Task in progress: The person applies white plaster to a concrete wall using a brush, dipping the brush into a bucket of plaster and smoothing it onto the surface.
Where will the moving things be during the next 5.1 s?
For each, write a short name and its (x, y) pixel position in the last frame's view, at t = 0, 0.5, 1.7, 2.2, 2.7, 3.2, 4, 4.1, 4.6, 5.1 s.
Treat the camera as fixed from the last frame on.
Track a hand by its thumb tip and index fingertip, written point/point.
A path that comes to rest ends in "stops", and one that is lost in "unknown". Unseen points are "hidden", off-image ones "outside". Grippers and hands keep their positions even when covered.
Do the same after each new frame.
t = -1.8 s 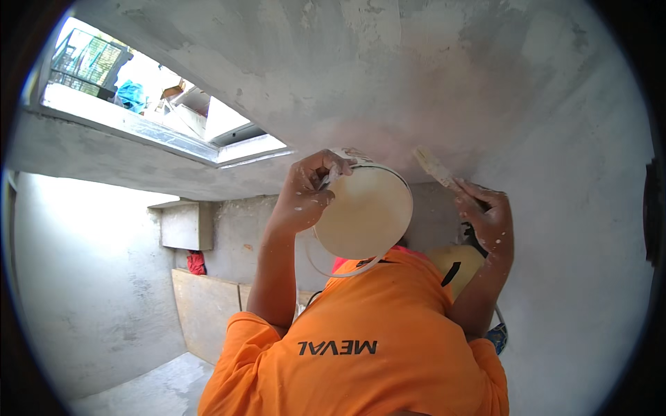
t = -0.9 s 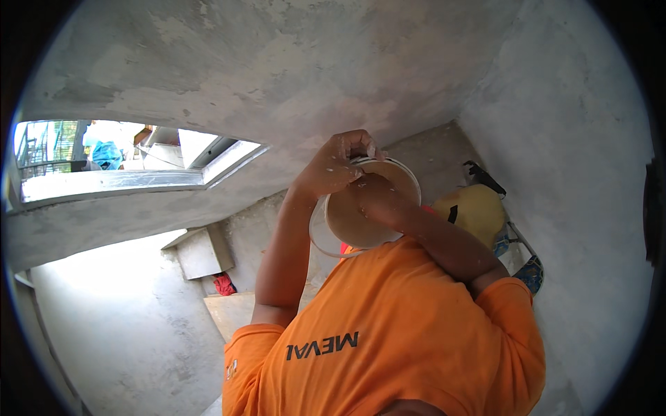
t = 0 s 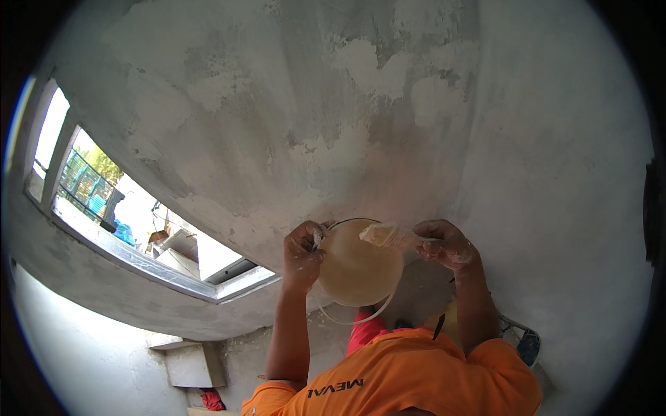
white plastic plaster bucket: (359, 263) (312, 226) (309, 213) (309, 212) (319, 216) (300, 219) (302, 226) (305, 224) (308, 228) (314, 226)
plaster-covered paintbrush: (396, 238) (433, 81) (405, 174) (405, 182) (450, 104) (426, 135) (431, 90) (406, 129) (410, 114) (384, 200)
left hand: (322, 257)/(319, 242) (276, 196)/(282, 162) (285, 180)/(285, 157) (265, 169)/(287, 149) (268, 149)/(295, 114) (290, 159)/(306, 114) (288, 172)/(302, 122) (293, 168)/(305, 120) stops
right hand: (426, 247)/(413, 232) (448, 97)/(442, 80) (418, 184)/(417, 174) (411, 198)/(408, 184) (448, 124)/(449, 104) (436, 148)/(432, 135) (425, 115)/(424, 100) (402, 152)/(406, 131) (416, 124)/(414, 109) (391, 201)/(391, 194)

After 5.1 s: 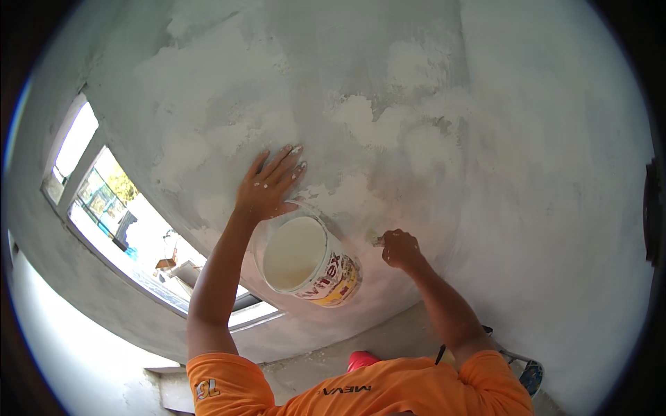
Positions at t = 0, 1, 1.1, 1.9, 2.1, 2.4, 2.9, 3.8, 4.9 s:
white plastic plaster bucket: (311, 263) (312, 265) (312, 264) (313, 265) (313, 263) (308, 261) (291, 261) (307, 260) (389, 333)
plaster-covered paintbrush: (379, 240) (378, 170) (375, 173) (376, 156) (390, 219) (417, 234) (367, 230) (365, 228) (440, 291)
left hand: (295, 206)/(303, 166) (293, 204)/(293, 168) (294, 203)/(293, 166) (296, 202)/(295, 171) (298, 203)/(295, 172) (294, 207)/(292, 175) (300, 211)/(299, 184) (304, 207)/(304, 176) (380, 304)/(387, 297)
right hand: (386, 240)/(386, 234) (387, 186)/(378, 191) (388, 185)/(378, 191) (388, 173)/(378, 185) (395, 225)/(390, 236) (417, 239)/(414, 246) (369, 251)/(377, 260) (341, 267)/(356, 253) (423, 322)/(434, 317)

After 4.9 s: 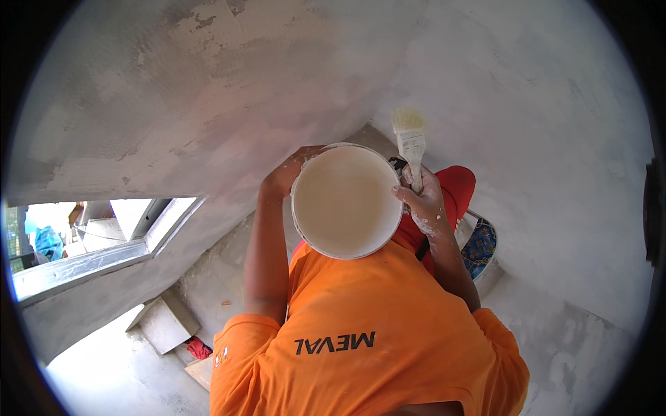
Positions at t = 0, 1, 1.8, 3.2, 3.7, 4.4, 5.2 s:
white plastic plaster bucket: (347, 201) (344, 197) (356, 191) (367, 51) (356, 51) (360, 47) (345, 42)
plaster-covered paintbrush: (412, 148) (360, 189) (395, 166) outside outside outside outside
left hand: (324, 161)/(329, 148) (318, 165)/(327, 151) (318, 142)/(325, 145) outside outside outside outside
right hand: (394, 188)/(406, 181) (376, 201)/(374, 195) (428, 177)/(420, 166) (447, 11)/(450, 7) outside outside outside

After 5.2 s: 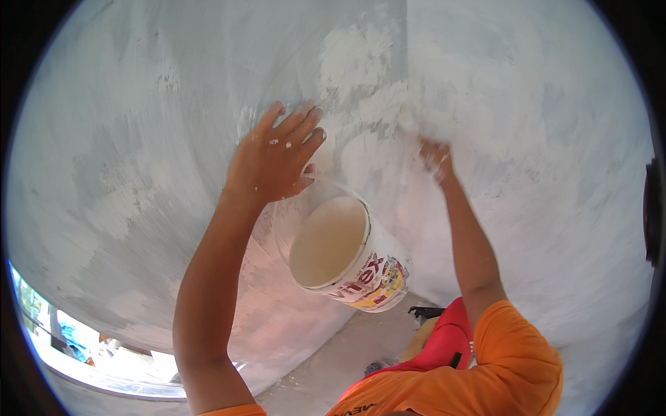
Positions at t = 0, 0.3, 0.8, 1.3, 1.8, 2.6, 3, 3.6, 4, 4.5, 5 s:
plaster-covered paintbrush: (413, 129) (410, 186) (344, 238) (331, 241) (319, 245) (376, 212) (416, 98) (424, 61) (425, 103) (411, 80) (423, 23)
right hand: (420, 138)/(417, 142) (420, 186)/(424, 186) (369, 216)/(365, 201) (343, 253)/(340, 251) (338, 225)/(342, 220) (404, 222)/(384, 220) (434, 118)/(427, 102) (441, 71)/(433, 61) (443, 107)/(429, 95) (426, 86)/(415, 81) (433, 39)/(429, 29)

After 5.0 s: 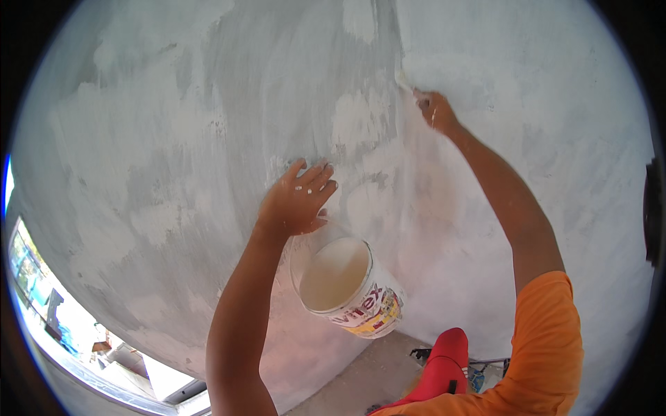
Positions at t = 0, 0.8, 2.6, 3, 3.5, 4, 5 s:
white plastic plaster bucket: (352, 287) (343, 291) (348, 288) (346, 285) (340, 286) stops
plaster-covered paintbrush: (409, 87) (410, 94) (373, 194) (390, 176) (404, 145) (404, 166) (397, 232)
left hand: (321, 213)/(329, 187) (321, 214)/(326, 187) (312, 212)/(315, 187) (319, 211)/(321, 185) (311, 212)/(314, 188) (316, 213)/(320, 185) (318, 213)/(320, 187)
right hand: (418, 101)/(414, 92) (410, 100)/(418, 98) (382, 213)/(380, 198) (400, 192)/(401, 185) (408, 155)/(406, 148) (408, 176)/(409, 163) (399, 246)/(398, 241)

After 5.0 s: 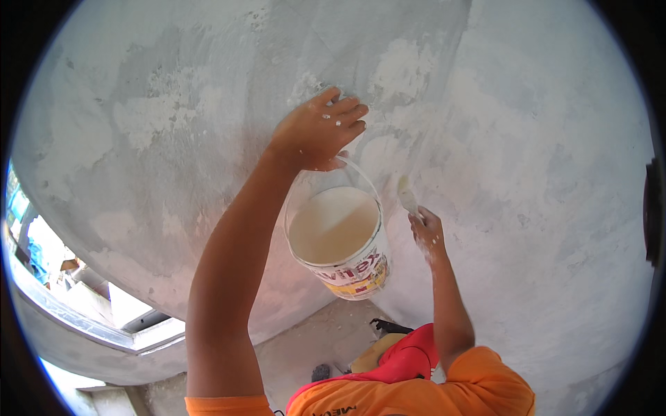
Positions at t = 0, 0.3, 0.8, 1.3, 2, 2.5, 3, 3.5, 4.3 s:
white plastic plaster bucket: (339, 242) (337, 251) (415, 309) (430, 338) (433, 331) (432, 338) (433, 359) (436, 365) (444, 330)
plaster-covered paintbrush: (410, 201) (418, 273) (472, 305) (485, 320) (478, 318) (440, 342) (425, 338) (435, 354) (487, 341)
left hand: (342, 154)/(354, 127) (339, 191)/(348, 169) (419, 284)/(427, 276) (444, 317)/(449, 310) (417, 317)/(421, 290) (413, 331)/(422, 298) (404, 349)/(426, 312) (415, 353)/(431, 323) (445, 304)/(455, 283)
right hand: (408, 215)/(407, 210) (411, 286)/(409, 286) (453, 324)/(460, 314) (458, 335)/(474, 326) (463, 331)/(472, 328) (433, 352)/(436, 344) (418, 352)/(421, 343) (423, 376)/(422, 373) (489, 360)/(490, 349)

